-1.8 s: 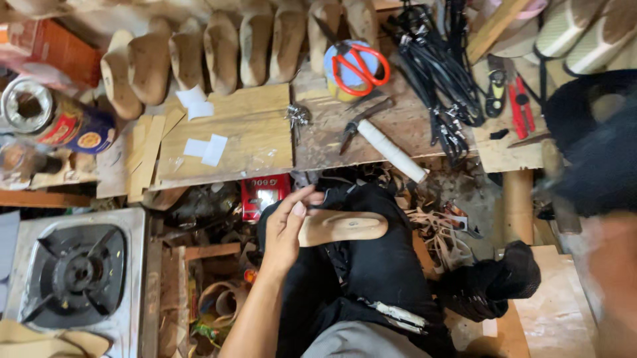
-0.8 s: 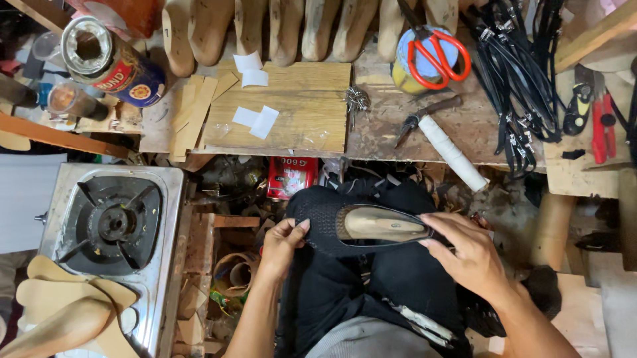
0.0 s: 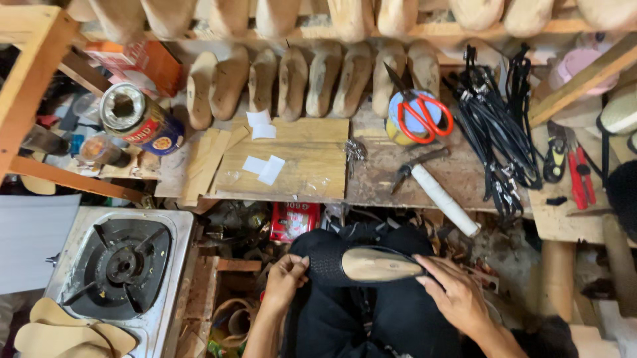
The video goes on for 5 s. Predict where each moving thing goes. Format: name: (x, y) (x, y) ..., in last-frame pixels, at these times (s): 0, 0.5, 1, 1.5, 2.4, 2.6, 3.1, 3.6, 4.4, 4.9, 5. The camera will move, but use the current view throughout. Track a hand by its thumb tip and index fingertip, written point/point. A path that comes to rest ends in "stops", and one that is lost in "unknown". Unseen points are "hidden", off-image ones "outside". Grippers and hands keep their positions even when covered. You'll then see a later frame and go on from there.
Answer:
black mesh shoe upper: (328, 264) (323, 269) (323, 269) (323, 269) (323, 269) (323, 269) (323, 269) (323, 269) (339, 268) (377, 275) (387, 281)
small clear plastic piece: (315, 185) (315, 185) (316, 178) (332, 205) (367, 266) (373, 269) (381, 277) (383, 290) (434, 262) (465, 277) (462, 278)
left hand: (308, 256)/(306, 263) (305, 227)/(298, 220) (317, 190)/(320, 184) (328, 190)/(324, 173) (359, 242)/(363, 249) (371, 278)/(361, 248) (367, 270)/(370, 268) (376, 281)/(377, 282) (323, 259)/(304, 246) (347, 269)/(343, 272) (358, 274)/(353, 277)
right hand: (422, 280)/(421, 256) (418, 288)/(427, 243) (431, 278)/(443, 244) (417, 285)/(420, 258) (394, 276)/(382, 263) (391, 270)/(390, 263) (392, 283)/(393, 260) (391, 285)/(390, 269) (449, 267)/(445, 260) (475, 275)/(476, 271) (472, 275)/(473, 274)

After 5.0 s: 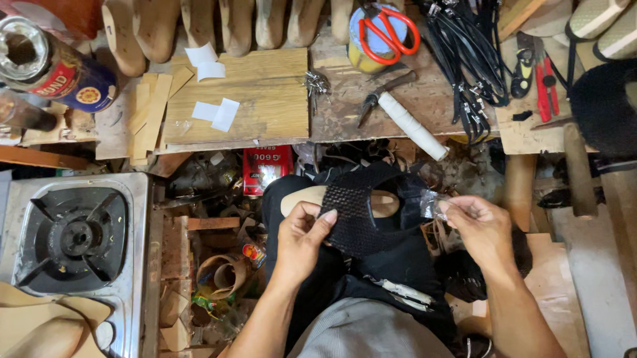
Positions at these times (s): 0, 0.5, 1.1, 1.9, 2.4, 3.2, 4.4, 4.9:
wooden shoe last with insole: (341, 204) (341, 204) (347, 205) (341, 206) (340, 207) (343, 222) (347, 238) (348, 231)
black mesh shoe upper: (350, 214) (359, 213) (311, 214) (297, 211) (296, 215) (297, 225) (302, 221) (288, 226)
small clear plastic piece: (431, 205) (417, 204) (408, 199) hidden hidden hidden hidden hidden
left hand: (331, 215)/(326, 218) (341, 223)/(335, 226) (292, 214)/(289, 218) (282, 204)/(278, 208) (284, 203)/(280, 211) (273, 227)/(270, 231) (269, 234)/(268, 235) (275, 229)/(273, 230)
right hand: (441, 203)/(441, 201) (428, 203)/(431, 202) (412, 202)/(421, 193) (397, 210)/(401, 193) (397, 211)/(400, 197) (404, 229)/(401, 207) (411, 262)/(408, 232) (418, 249)/(423, 221)

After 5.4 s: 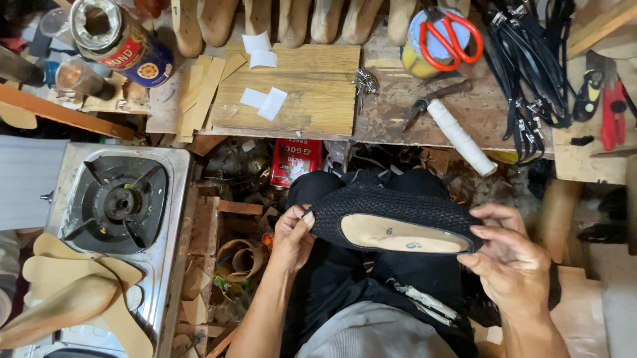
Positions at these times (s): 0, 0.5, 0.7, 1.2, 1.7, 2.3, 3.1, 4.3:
wooden shoe last with insole: (390, 229) (395, 216) (398, 213) (400, 215) (406, 213) (407, 212) (364, 242) (388, 257)
black mesh shoe upper: (330, 217) (340, 211) (346, 210) (355, 212) (364, 216) (395, 189) (358, 187) (398, 209)
white-handled lasting pliers: (425, 302) (425, 302) (425, 302) (425, 302) (425, 302) (425, 302) (411, 294) (428, 234)
left hand: (310, 217)/(307, 217) (318, 213)/(315, 216) (328, 208)/(324, 213) (337, 206)/(333, 211) (350, 215)/(342, 221) (396, 220)/(390, 170) (360, 203)/(364, 197) (397, 227)/(398, 198)
right hand: (467, 261)/(478, 233) (484, 220)/(473, 196) (481, 211)/(461, 190) (465, 216)/(457, 201) (374, 242)/(380, 222) (408, 217)/(412, 189) (412, 297)/(414, 270) (419, 239)/(428, 246)

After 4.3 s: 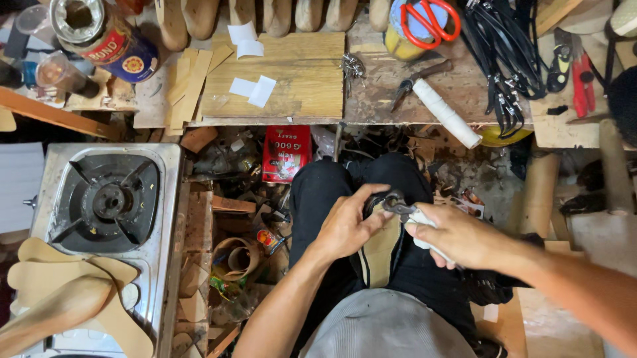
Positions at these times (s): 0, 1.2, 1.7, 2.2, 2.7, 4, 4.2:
wooden shoe last with insole: (379, 247) (366, 251) (363, 245) (355, 204) (337, 197) (334, 203) (335, 208)
black mesh shoe upper: (386, 199) (371, 206) (359, 201) (356, 188) (293, 179) (282, 179) (287, 179)
white-handled lasting pliers: (416, 221) (387, 230) (392, 256) (422, 283) stops
left hand: (386, 216)/(385, 188) (363, 225)/(367, 194) (354, 223)/(354, 194) (308, 187)/(293, 150) (302, 194)/(315, 181) (296, 204)/(303, 189) (300, 205)/(308, 192)
right hand: (408, 226)/(417, 233) (390, 239)/(397, 248) (395, 267)/(401, 266) (430, 221)/(395, 225) (382, 234)/(391, 200) (401, 237)/(402, 221) (407, 259)/(399, 235)

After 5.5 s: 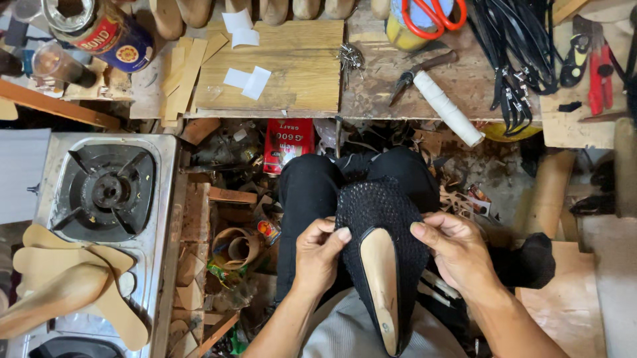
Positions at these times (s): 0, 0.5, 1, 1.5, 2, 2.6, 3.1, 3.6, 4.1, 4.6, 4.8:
wooden shoe last with insole: (380, 268) (377, 250) (381, 256) (382, 265) (383, 256) (383, 271) (383, 272) (354, 217) (361, 196) (361, 200) (361, 203)
black mesh shoe upper: (376, 211) (371, 194) (375, 199) (377, 202) (375, 199) (376, 209) (378, 215) (331, 169) (348, 178) (408, 178) (400, 183)
white-handled lasting pliers: (434, 288) (434, 288) (434, 288) (434, 288) (434, 288) (434, 288) (434, 288) (430, 283) (444, 269) (436, 212) (436, 205)
left hand: (346, 234)/(342, 228) (345, 211)/(342, 219) (347, 216)/(346, 222) (345, 217)/(345, 221) (348, 216)/(348, 222) (348, 223)/(360, 221) (340, 217)/(416, 231) (311, 189)/(363, 185) (341, 165)/(343, 161) (396, 221)/(388, 190) (396, 223)/(386, 197)
right hand: (418, 228)/(420, 224) (407, 215)/(410, 215) (410, 216)/(412, 217) (414, 217)/(415, 216) (407, 213)/(407, 213) (412, 222)/(413, 217) (414, 221)/(411, 223) (415, 262)/(419, 256) (424, 278)/(425, 258) (423, 220)/(413, 212) (418, 217)/(417, 216)

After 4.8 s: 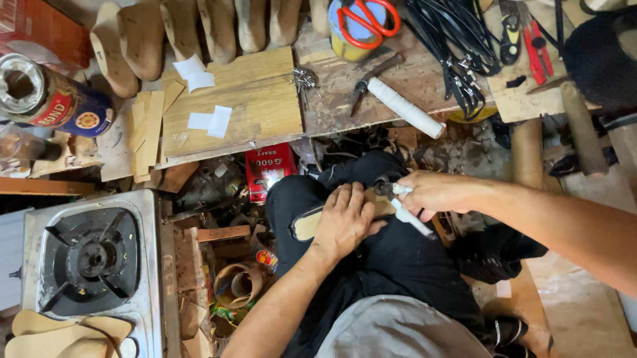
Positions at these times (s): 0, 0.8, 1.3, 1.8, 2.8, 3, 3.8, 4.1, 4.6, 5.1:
wooden shoe last with insole: (343, 214) (342, 217) (341, 215) (336, 218) (343, 179) (347, 180) (339, 183) (341, 187) (346, 185) (329, 216)
black mesh shoe upper: (376, 186) (378, 192) (381, 187) (313, 225) (328, 182) (337, 187) (327, 184) (328, 191) (332, 185) (319, 209)
white-handled lasting pliers: (402, 205) (397, 205) (404, 207) (426, 206) (349, 234) (350, 236) (332, 227) (336, 230) (354, 232) (400, 217)
left hand: (381, 225)/(366, 203) (382, 229)/(369, 205) (377, 230)/(361, 207) (389, 213)/(378, 193) (314, 216)/(304, 198) (322, 222)/(312, 206) (310, 217)/(304, 205) (311, 226)/(306, 214) (319, 218)/(309, 212) (297, 231)/(280, 187)
right hand: (401, 215)/(400, 214) (405, 223)/(407, 218) (403, 212)/(398, 213) (416, 211)/(411, 220) (356, 239)/(345, 236) (357, 240)/(346, 231) (338, 227)/(339, 217) (342, 234)/(348, 233) (352, 235)/(352, 230) (386, 219)/(377, 218)

